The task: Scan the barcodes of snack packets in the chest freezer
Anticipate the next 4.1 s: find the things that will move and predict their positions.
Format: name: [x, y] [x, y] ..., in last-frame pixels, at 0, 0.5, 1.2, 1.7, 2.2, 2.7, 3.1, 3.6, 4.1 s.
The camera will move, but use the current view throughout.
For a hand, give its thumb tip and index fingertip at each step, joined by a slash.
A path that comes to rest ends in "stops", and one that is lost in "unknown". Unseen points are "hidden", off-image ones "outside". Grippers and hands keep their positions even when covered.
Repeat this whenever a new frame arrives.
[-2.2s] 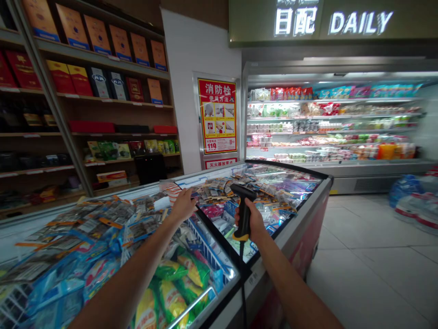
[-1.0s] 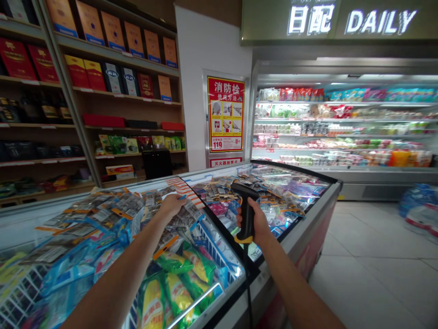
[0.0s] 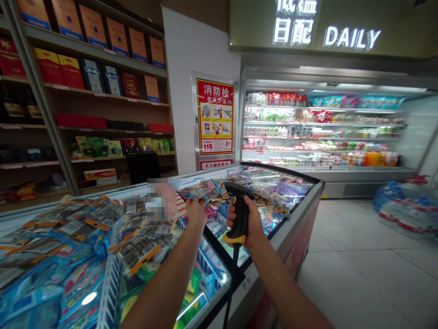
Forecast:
black and yellow barcode scanner: [240, 213] [243, 212] [245, 220] [256, 213] [263, 212] [268, 218] [254, 213] [261, 206] [269, 219]
clear snack packet with orange trim: [205, 192] [208, 191] [203, 193] [206, 195] [208, 198] [210, 204] [226, 208] [244, 196] [223, 190]
left hand: [198, 193]/[199, 194] [200, 196]/[199, 197] [194, 192]/[191, 195] [198, 193]/[195, 193] [201, 192]/[199, 193] [208, 195]/[205, 194] [227, 197]/[224, 195] [245, 192]/[242, 193] [222, 188]/[220, 186]
right hand: [243, 195]/[235, 201] [246, 196]/[239, 201] [240, 203]/[236, 211] [247, 208]/[251, 220] [253, 209]/[257, 216] [260, 209]/[259, 217] [242, 209]/[246, 210] [253, 201]/[258, 201] [264, 204]/[260, 209]

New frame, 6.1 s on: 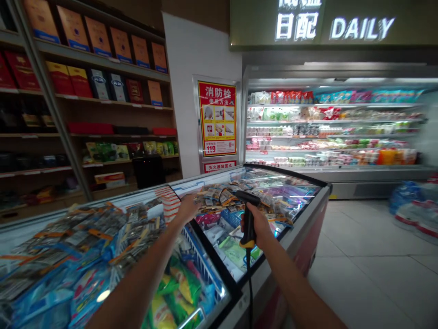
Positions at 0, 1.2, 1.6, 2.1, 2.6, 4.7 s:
black and yellow barcode scanner: [248, 218] [224, 224] [224, 234] [244, 224] [254, 225] [238, 224]
clear snack packet with orange trim: hidden [190, 205] [193, 203] [200, 195] [223, 193] hidden
left hand: [199, 202]/[200, 194] [183, 199]/[183, 200] [184, 198]/[183, 198] [195, 189]/[193, 187] [214, 189]/[213, 184] [203, 203]/[201, 203]
right hand: [247, 202]/[244, 209] [222, 208]/[219, 217] [218, 216]/[216, 224] [239, 208]/[237, 216] [250, 207]/[246, 214] [238, 206]/[233, 214]

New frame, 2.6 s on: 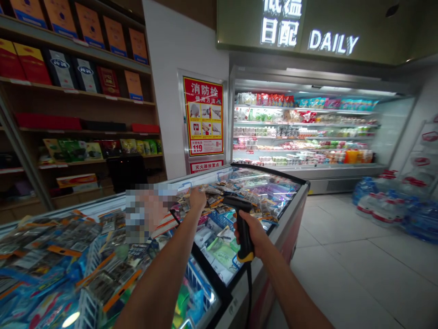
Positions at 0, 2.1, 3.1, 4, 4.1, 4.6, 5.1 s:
black and yellow barcode scanner: [243, 228] [228, 229] [246, 224] [220, 231] [219, 232] [223, 238] [235, 232]
clear snack packet with orange trim: hidden hidden hidden [135, 246] [143, 239] [178, 206] [187, 196]
left hand: [201, 192]/[200, 187] [191, 208]/[188, 207] unknown
right hand: [239, 211]/[235, 218] [227, 210]/[222, 218] [245, 206]/[240, 213] [219, 213]/[215, 223] [217, 213]/[214, 225] [218, 218]/[215, 229] [230, 212]/[226, 221]

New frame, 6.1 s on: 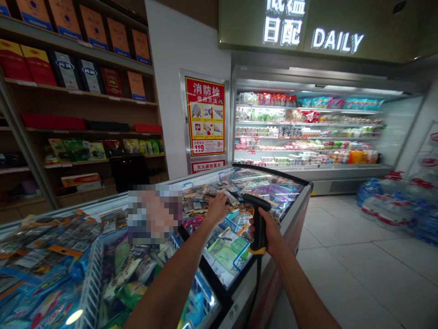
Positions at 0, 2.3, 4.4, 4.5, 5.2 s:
black and yellow barcode scanner: [259, 223] [216, 229] [238, 238] [238, 245] [253, 244]
clear snack packet with orange trim: hidden [140, 225] hidden [194, 200] [208, 202]
left hand: [227, 206]/[230, 200] [143, 230]/[139, 230] unknown
right hand: [257, 208]/[253, 215] [215, 212]/[208, 221] [238, 219]/[232, 226] [236, 224]/[230, 231] [251, 225]/[246, 233]

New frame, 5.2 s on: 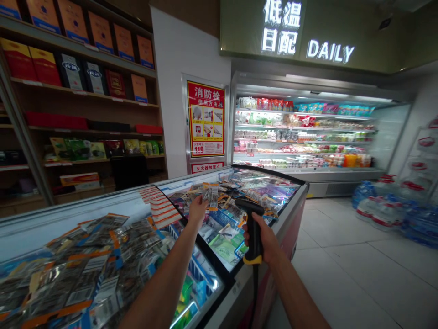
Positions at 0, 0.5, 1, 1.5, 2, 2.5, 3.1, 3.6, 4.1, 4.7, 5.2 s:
black and yellow barcode scanner: [253, 230] [273, 230] [249, 233] [234, 237] [232, 239] [237, 239] [242, 236] [244, 236] [247, 237] [249, 236] [235, 240]
clear snack packet with orange trim: [210, 196] [238, 210] hidden hidden hidden hidden hidden hidden hidden hidden hidden
clear snack packet with orange trim: hidden hidden hidden [129, 239] [181, 207] [204, 211] [213, 222] [220, 218] [218, 215] [222, 221] hidden
left hand: [208, 202]/[209, 195] [232, 213]/[230, 201] [181, 214]/[183, 208] [148, 225]/[147, 222] [178, 195]/[178, 196] [201, 199]/[203, 201] [209, 207]/[210, 205] [216, 215]/[211, 199] [216, 212]/[207, 194] [209, 214]/[210, 201] [158, 286]/[168, 266]
right hand: [251, 213]/[247, 221] [270, 213]/[265, 219] [247, 216]/[242, 223] [232, 219]/[228, 226] [230, 218]/[225, 227] [236, 217]/[229, 224] [241, 216]/[235, 224] [244, 216]/[238, 223] [245, 215]/[239, 223] [247, 217]/[240, 224] [234, 221]/[228, 229]

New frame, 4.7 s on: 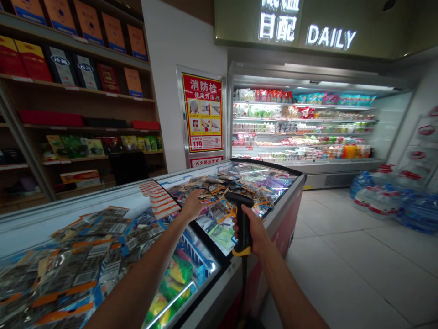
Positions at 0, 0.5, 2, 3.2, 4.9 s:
black and yellow barcode scanner: [243, 223] [230, 226] [221, 232] [238, 224] [241, 228]
clear snack packet with orange trim: hidden hidden [182, 206] [209, 206] [196, 208]
left hand: [206, 204]/[207, 192] [158, 269]/[167, 252] [183, 209]/[179, 192] [196, 216]/[196, 212] unknown
right hand: [241, 205]/[235, 212] [228, 209]/[224, 217] [218, 210]/[213, 218] [235, 202]/[230, 211] [234, 206]/[231, 213]

